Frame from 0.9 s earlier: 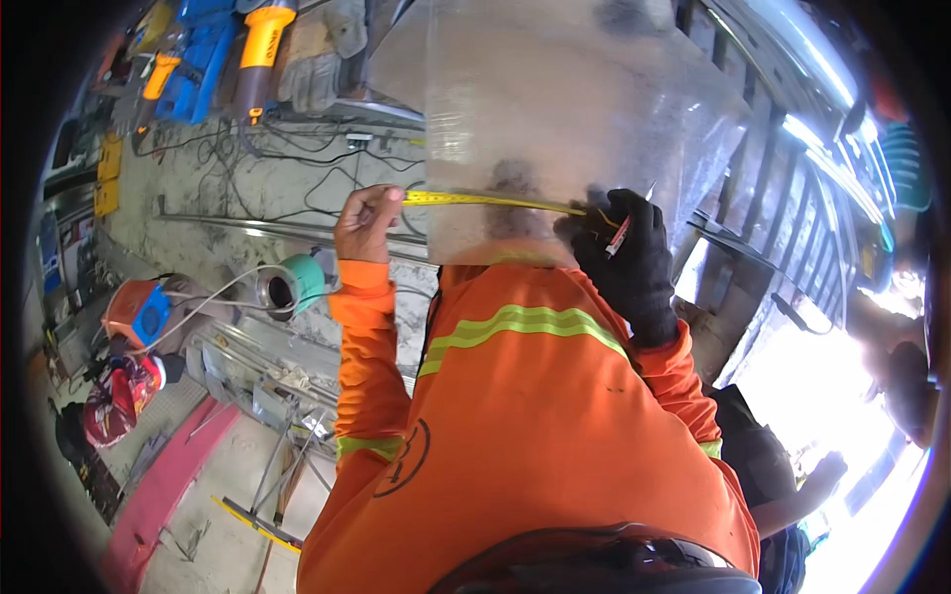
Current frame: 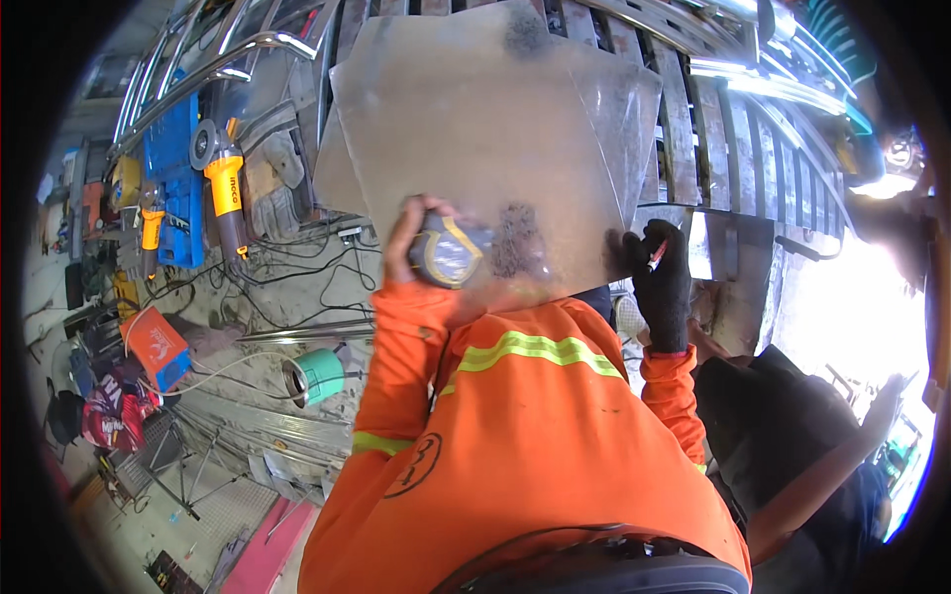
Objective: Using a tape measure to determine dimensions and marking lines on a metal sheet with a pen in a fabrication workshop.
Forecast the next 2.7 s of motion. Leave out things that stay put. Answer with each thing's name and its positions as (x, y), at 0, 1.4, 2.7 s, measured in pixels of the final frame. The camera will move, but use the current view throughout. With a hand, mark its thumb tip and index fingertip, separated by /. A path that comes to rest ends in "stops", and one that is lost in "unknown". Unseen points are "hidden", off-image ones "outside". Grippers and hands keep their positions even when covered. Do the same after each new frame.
yellow and black tape measure: (447, 251) (411, 270) (465, 253)
red and white marker pen: (657, 254) (660, 283) (642, 301)
large metal sheet: (475, 156) (513, 161) (548, 154)
left hand: (403, 203)/(426, 206) (428, 214)/(420, 235) (488, 201)/(480, 222)
right hand: (630, 241)/(653, 228) (634, 268)/(656, 256) (628, 289)/(639, 276)

